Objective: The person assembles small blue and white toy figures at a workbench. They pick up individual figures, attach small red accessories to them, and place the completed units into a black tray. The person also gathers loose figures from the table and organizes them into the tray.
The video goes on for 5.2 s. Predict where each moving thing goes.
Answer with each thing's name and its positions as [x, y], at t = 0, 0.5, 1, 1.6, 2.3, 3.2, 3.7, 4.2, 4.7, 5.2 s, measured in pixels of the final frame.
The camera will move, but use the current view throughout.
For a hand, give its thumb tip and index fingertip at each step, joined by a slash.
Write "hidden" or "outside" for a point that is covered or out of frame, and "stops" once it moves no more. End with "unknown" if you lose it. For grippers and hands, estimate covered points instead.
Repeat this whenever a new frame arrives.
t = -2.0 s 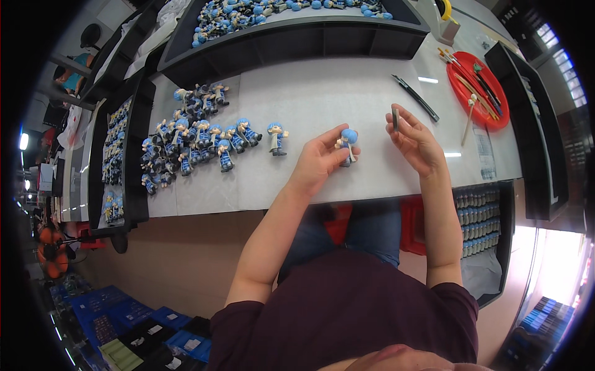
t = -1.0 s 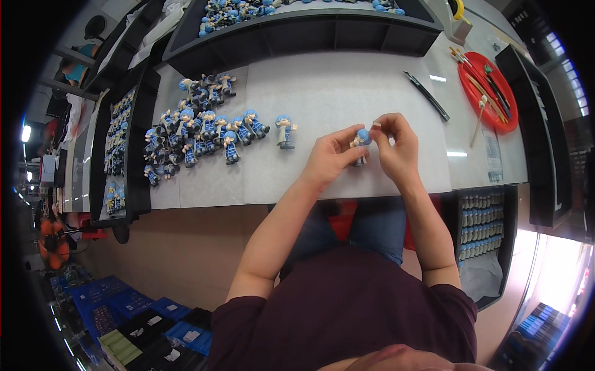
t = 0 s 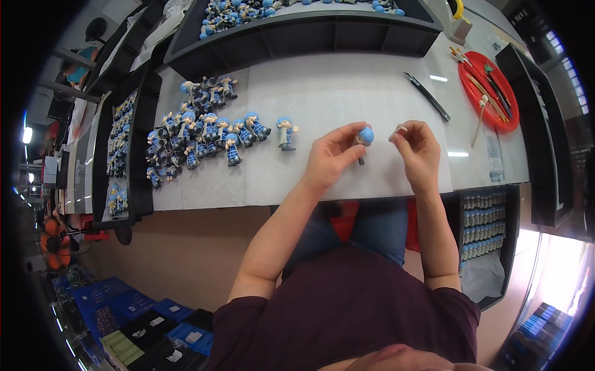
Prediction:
blue-haired toy figure: [363, 143] [357, 144] [355, 145] [353, 144] [356, 142] [350, 134] [350, 135] [350, 137] [351, 137] [337, 130]
small red block: [401, 131] [398, 135] [377, 132] [373, 123] [400, 120] [399, 113] stops
left hand: [365, 153]/[362, 123] [364, 156]/[357, 120] [365, 157]/[361, 133] [365, 153]/[359, 131] [366, 155]/[359, 130] [338, 125]/[348, 111] [337, 125]/[347, 112] [336, 126]/[352, 116] [336, 125]/[352, 115] [352, 133]/[340, 112]
right hand: [394, 135]/[400, 129] [391, 140]/[396, 133] [371, 138]/[382, 121] [370, 130]/[382, 120] [392, 124]/[395, 110] [369, 143]/[375, 124] [355, 158]/[369, 133] [355, 159]/[366, 138] [355, 159]/[367, 138] [364, 154]/[372, 135]

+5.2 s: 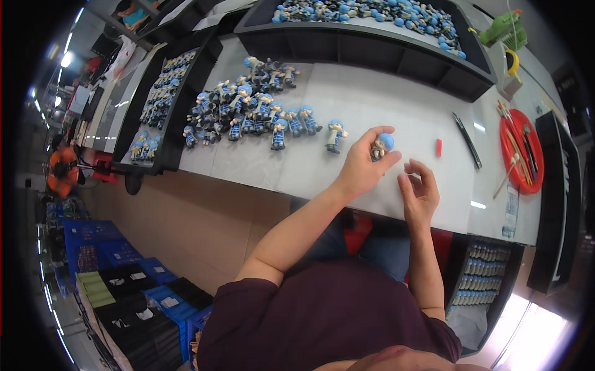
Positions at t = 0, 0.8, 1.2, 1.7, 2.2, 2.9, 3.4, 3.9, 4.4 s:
blue-haired toy figure: [382, 147] [330, 130] [327, 127] [324, 123] [158, 100] [161, 133] hidden hidden hidden
small red block: [439, 147] [439, 147] [439, 147] [439, 147] [439, 147] [439, 147] [439, 147] [455, 133] [459, 139]
blue-haired toy figure: [335, 135] [305, 114] [314, 119] [307, 115] [140, 107] [161, 126] hidden hidden hidden
left hand: [395, 154]/[390, 131] [341, 141]/[310, 105] [328, 141]/[309, 108] [326, 136]/[309, 97] [165, 108]/[145, 96] [163, 143]/[156, 122] [233, 97]/[231, 69] [388, 199]/[406, 174] [398, 164]/[411, 147]
right hand: [400, 176]/[411, 161] [406, 173]/[414, 160] [405, 172]/[413, 158] [411, 170]/[417, 158] [411, 171]/[417, 158] [402, 173]/[411, 157] [452, 176]/[459, 161] [456, 141]/[455, 135] [490, 128]/[496, 115]

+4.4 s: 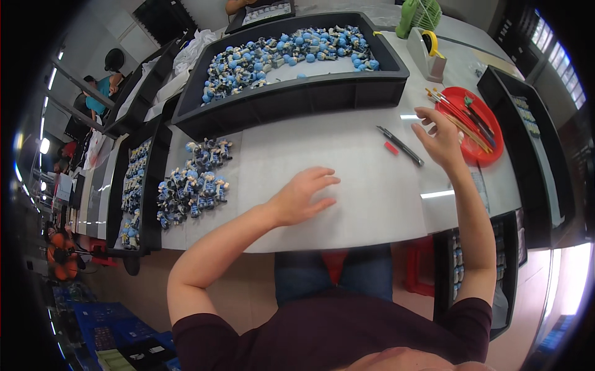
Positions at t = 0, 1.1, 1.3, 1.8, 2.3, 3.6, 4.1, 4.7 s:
bunch of blue toy figures: hidden [314, 53] [315, 49] [317, 52] [321, 45] [312, 132] [309, 125] [309, 125]
bunch of blue toy figures: hidden [327, 99] [327, 99] [327, 99] [327, 99] [327, 99] [295, 101] [298, 104]
left hand: [329, 199]/[337, 180] [286, 53]/[298, 64] [288, 48]/[306, 57] [293, 45]/[312, 51] [301, 33]/[313, 38] [290, 128]/[269, 123] [282, 114]/[267, 90] [286, 110]/[267, 105]
right hand: [415, 126]/[417, 109] [303, 48]/[310, 33] [301, 45]/[310, 33] [305, 47]/[307, 41] [309, 38]/[310, 32] [321, 113]/[316, 96] [325, 106]/[289, 81] [319, 108]/[304, 89]

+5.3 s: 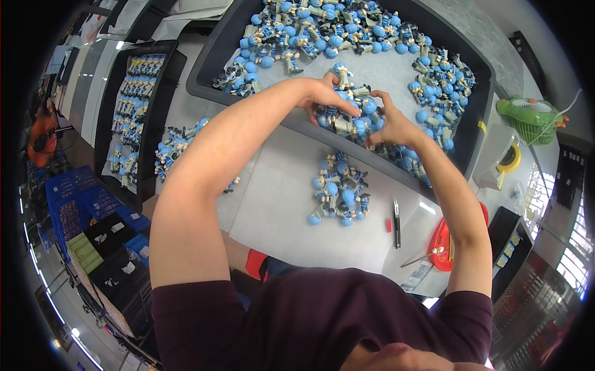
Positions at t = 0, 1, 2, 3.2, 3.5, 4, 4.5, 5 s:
bunch of blue toy figures: [350, 109] [369, 92] [301, 193] [325, 212] stops
left hand: [358, 118]/[333, 83] [388, 102]/[377, 65] [304, 190]/[279, 162] [412, 158]/[401, 124] [401, 170]/[399, 119] [426, 133]/[406, 139] [429, 139]/[423, 151] [433, 135]/[421, 154]
right hand: [367, 145]/[372, 92] [384, 128]/[388, 52] [320, 218]/[326, 184] [430, 177]/[422, 134] [422, 178]/[424, 132] [421, 179]/[420, 126] [419, 175]/[422, 127] [420, 177]/[422, 140]

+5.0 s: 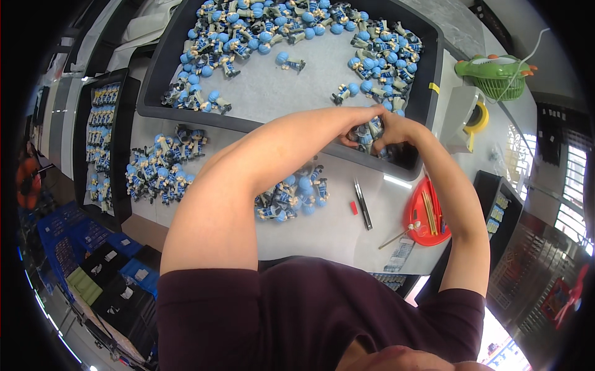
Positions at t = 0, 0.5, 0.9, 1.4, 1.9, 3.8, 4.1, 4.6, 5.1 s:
bunch of blue toy figures: [368, 133] [380, 117] [355, 189] [315, 205] [312, 216] stops
blue-haired toy figure: hidden hidden hidden hidden hidden hidden hidden [153, 146] [90, 165]
left hand: [385, 107]/[377, 129] [399, 98]/[393, 109] [367, 191]/[357, 167] [318, 231]/[314, 209] [303, 236]/[312, 229] [174, 170]/[152, 141] [171, 162]/[153, 140] [163, 155]/[149, 139] [100, 164]/[85, 161]
right hand: [377, 152]/[376, 115] [386, 135]/[385, 94] [354, 215]/[368, 166] [315, 231]/[325, 205] [304, 244]/[323, 219] [327, 249]/[346, 234] [329, 246]/[348, 232] [333, 244]/[349, 230] [338, 242]/[354, 230]

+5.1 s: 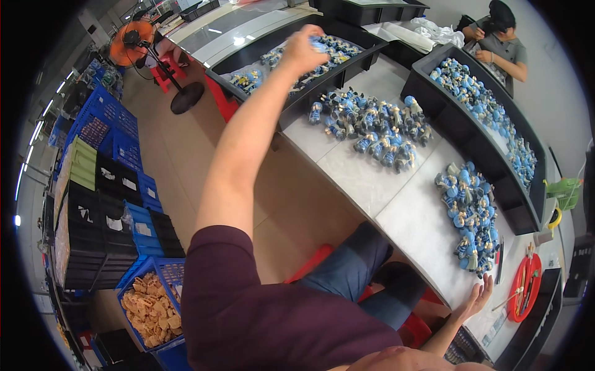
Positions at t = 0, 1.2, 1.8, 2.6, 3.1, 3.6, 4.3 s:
small red block: [497, 257] [497, 257] [497, 257] [497, 257] [497, 257] [498, 255] [484, 284]
blue-haired toy figure: hidden [488, 271] [488, 271] [486, 268] [473, 279] [460, 281] [458, 280]
blue-haired toy figure: hidden hidden hidden hidden [462, 235] [451, 245] [451, 245]
blue-haired toy figure: hidden hidden hidden [466, 237] [471, 248] [462, 256] [462, 256]
left hand: [325, 55]/[319, 36] [365, 106]/[368, 92] [432, 240]/[440, 231] [433, 245]/[443, 238] [449, 260]/[467, 257] [452, 284]/[466, 267] [451, 284]/[464, 268]
right hand: [480, 285]/[491, 277] [471, 283]/[487, 279] [468, 272]/[483, 270] [460, 259]/[470, 268] [472, 279]/[480, 276] [498, 265]/[502, 261] [489, 291]/[489, 283]

